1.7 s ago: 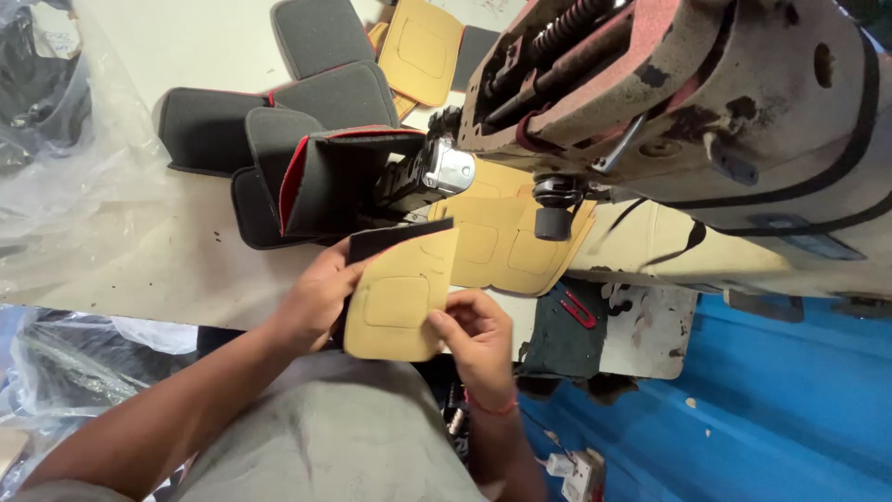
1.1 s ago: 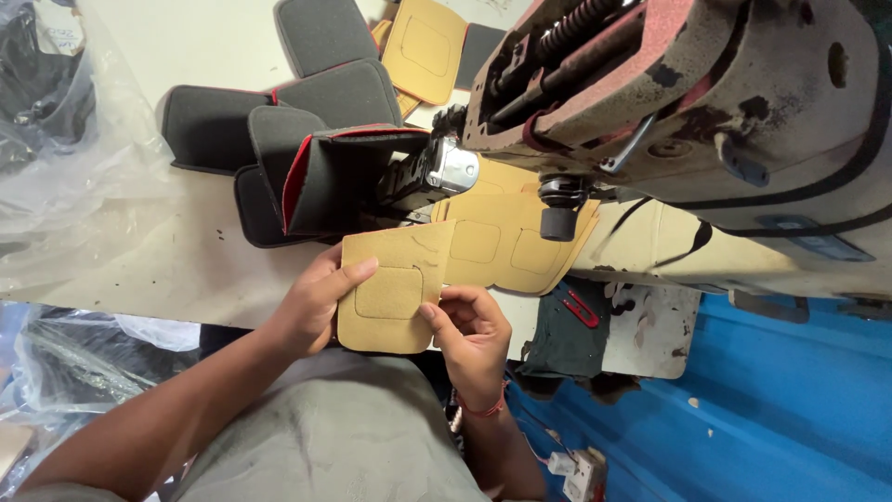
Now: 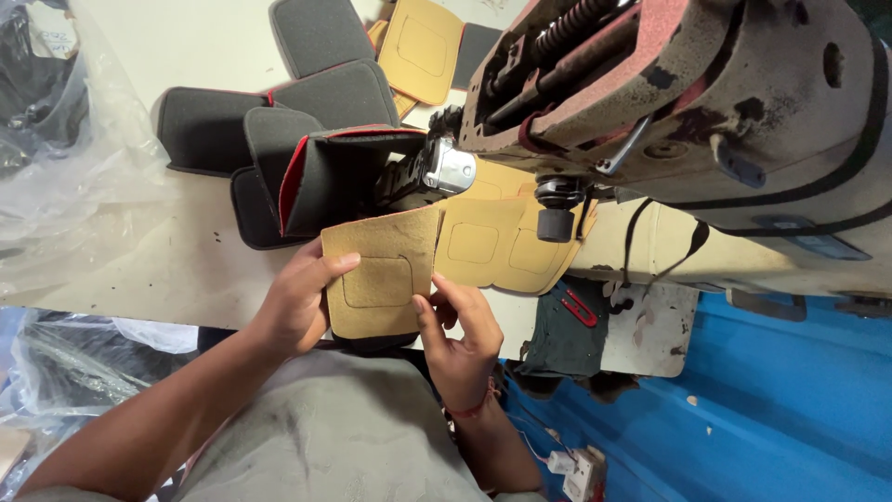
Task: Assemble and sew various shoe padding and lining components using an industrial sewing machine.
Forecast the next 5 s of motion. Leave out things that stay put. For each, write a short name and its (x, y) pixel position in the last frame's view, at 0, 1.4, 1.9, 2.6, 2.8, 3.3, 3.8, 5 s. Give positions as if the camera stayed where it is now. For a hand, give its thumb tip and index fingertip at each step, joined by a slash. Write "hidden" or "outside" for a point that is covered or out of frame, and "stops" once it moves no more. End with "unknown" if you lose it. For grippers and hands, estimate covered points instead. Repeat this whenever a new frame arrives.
yellow lining piece with black padding: (379, 276) (367, 257) (370, 239) (373, 230) (375, 221) (372, 218) (370, 218) (378, 132)
left hand: (347, 257)/(371, 234) (343, 225)/(368, 204) (346, 204)/(374, 179) (356, 190)/(380, 171) (355, 181)/(381, 161) (357, 176)/(382, 156) (353, 245)/(371, 226) (373, 158)/(384, 139)
right hand: (418, 298)/(436, 274) (420, 258)/(418, 245) (426, 239)/(423, 233) (711, 283)/(741, 283) (681, 278)/(726, 277) (561, 283)/(557, 264) (407, 292)/(393, 298) (412, 257)/(394, 260)

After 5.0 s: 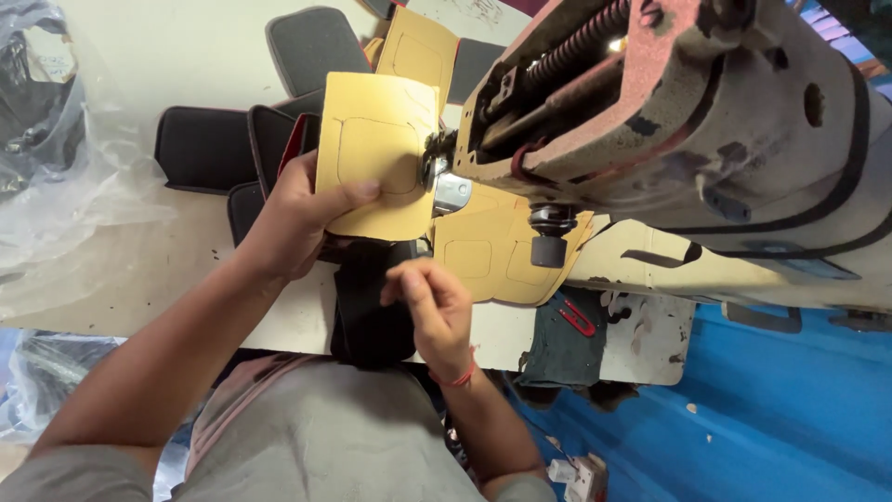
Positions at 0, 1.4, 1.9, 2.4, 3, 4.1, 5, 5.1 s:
yellow lining piece with black padding: (376, 156) (353, 151) (350, 163) (346, 176) (348, 172) (346, 171) (357, 196) (363, 206)
left hand: (371, 184)/(382, 162) (364, 184)/(366, 177) (363, 202)/(378, 189) (373, 215)/(373, 204) (390, 202)/(387, 199) (324, 206)/(354, 206) (345, 244)/(393, 279) (360, 257)/(410, 270)
right hand: (411, 277)/(393, 280) (392, 311)/(384, 306) (394, 309)/(387, 307) (391, 308)/(385, 304) (390, 307)/(385, 302) (386, 317)/(385, 312) (401, 310)/(396, 307) (412, 308)/(401, 304)

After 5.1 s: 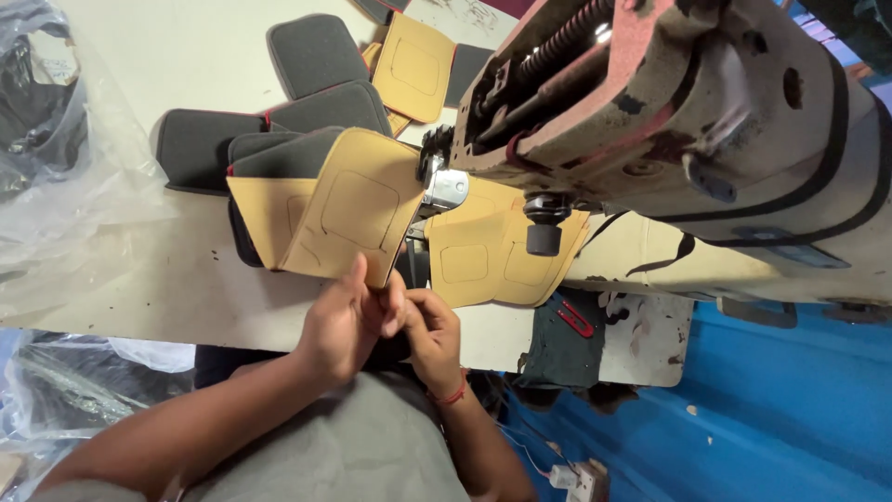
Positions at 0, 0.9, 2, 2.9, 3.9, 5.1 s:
yellow lining piece with black padding: (357, 206) (371, 214) (384, 116) (369, 176) stops
yellow lining piece with red back: (531, 266) (531, 266) (531, 266) (531, 266) (575, 321) (396, 295)
black padding piece: (414, 269) (414, 269) (414, 269) (414, 269) (386, 313) (404, 243)
left hand: (353, 254)/(402, 268) (354, 254)/(336, 211) (377, 164)/(355, 109) (383, 290)/(384, 269) (373, 313)/(384, 299) (353, 246)/(387, 247)
right hand: (405, 307)/(394, 304) (410, 284)/(397, 287) (673, 298)/(695, 294) (498, 282)/(537, 268) (568, 308)/(566, 286) (434, 314)/(427, 305)

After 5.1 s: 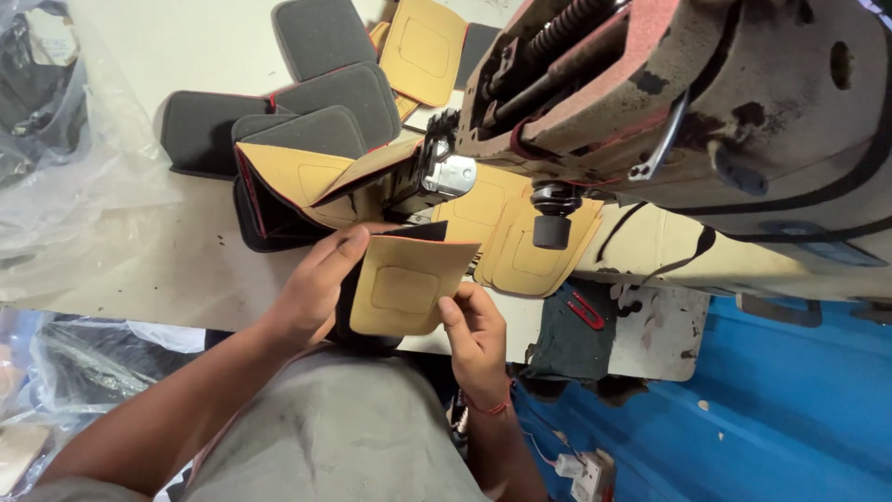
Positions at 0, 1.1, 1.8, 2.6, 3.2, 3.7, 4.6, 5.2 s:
yellow lining piece with red back: (407, 286) (384, 286) (377, 269) (373, 236) (373, 223) (371, 226) (378, 210) (381, 193)
left hand: (363, 233)/(398, 235) (365, 248)/(392, 232) (367, 227)/(383, 211) (370, 181)/(386, 171) (374, 171)/(395, 160) (371, 174)/(392, 164) (360, 228)/(380, 204) (371, 226)/(390, 196)
right hand: (445, 304)/(438, 295) (424, 301)/(436, 294) (437, 253)/(428, 254) (436, 214)/(427, 223) (691, 294)/(731, 293) (634, 293)/(665, 283) (415, 285)/(398, 290) (423, 271)/(405, 277)

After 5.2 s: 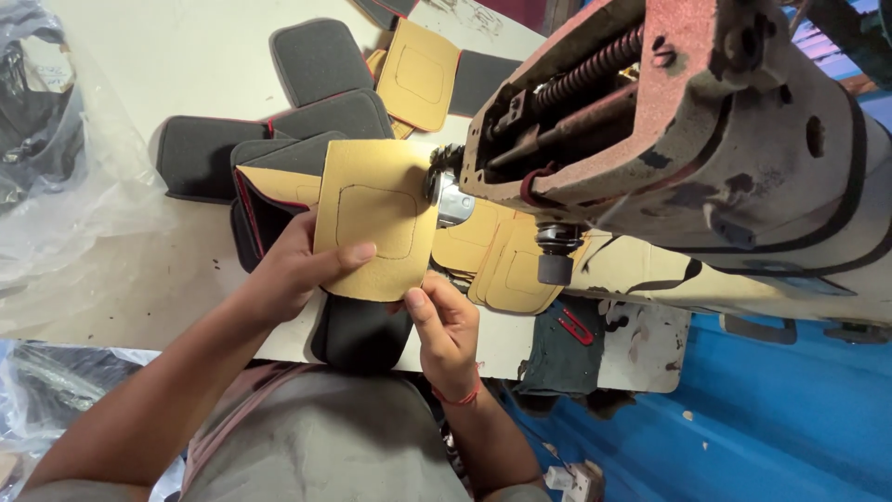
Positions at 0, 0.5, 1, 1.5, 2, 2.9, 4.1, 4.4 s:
yellow lining piece with red back: (376, 219) (380, 178) (382, 148) (365, 137) (343, 190) (350, 178) (346, 186) (367, 220)
left hand: (367, 250)/(384, 219) (379, 208)/(388, 184) (386, 174)/(394, 143) (381, 165)/(387, 143) (372, 225)/(373, 201) (360, 196)/(360, 172) (356, 235)/(382, 275) (396, 271)/(415, 301)
right hand: (417, 293)/(399, 299) (427, 252)/(405, 259) (400, 299)/(390, 296) (397, 307)/(390, 303) (394, 305)/(387, 301) (395, 305)/(389, 300) (390, 306)/(388, 301) (406, 307)/(397, 297)

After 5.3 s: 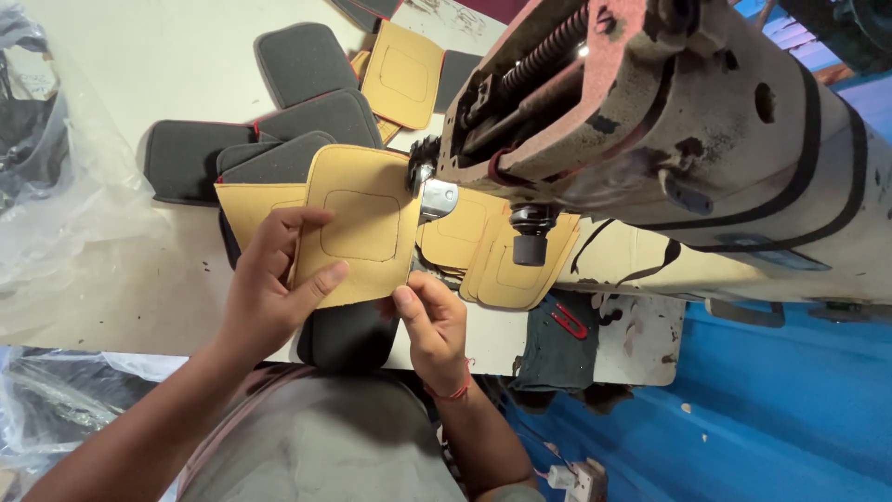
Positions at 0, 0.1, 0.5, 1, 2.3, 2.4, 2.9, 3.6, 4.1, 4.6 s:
yellow lining piece with red back: (358, 224) (362, 222) (364, 184) (367, 139) stops
black padding piece: (348, 332) (348, 332) (348, 332) (348, 332) (366, 318) (367, 318) (393, 352) (385, 348) (383, 343) (369, 317)
yellow lining piece: (517, 272) (517, 272) (517, 272) (517, 272) (513, 271) (514, 273) (509, 271) (499, 265) (499, 267) (483, 259)
left hand: (336, 264)/(325, 220) (345, 271)/(332, 221) (353, 232)/(337, 183) (360, 186)/(345, 133) (366, 320)/(365, 263) (360, 320)/(365, 281) (385, 357)/(386, 345) (379, 342)/(378, 332) (378, 338)/(378, 327) (358, 297)/(362, 293)
right hand: (401, 292)/(386, 295) (408, 287)/(390, 286) (415, 254)/(395, 261) (697, 304)/(724, 301) (495, 289)/(553, 265) (489, 289)/(556, 265) (473, 287)/(527, 261) (471, 277)/(542, 249) (473, 278)/(531, 261) (504, 278)/(519, 273)

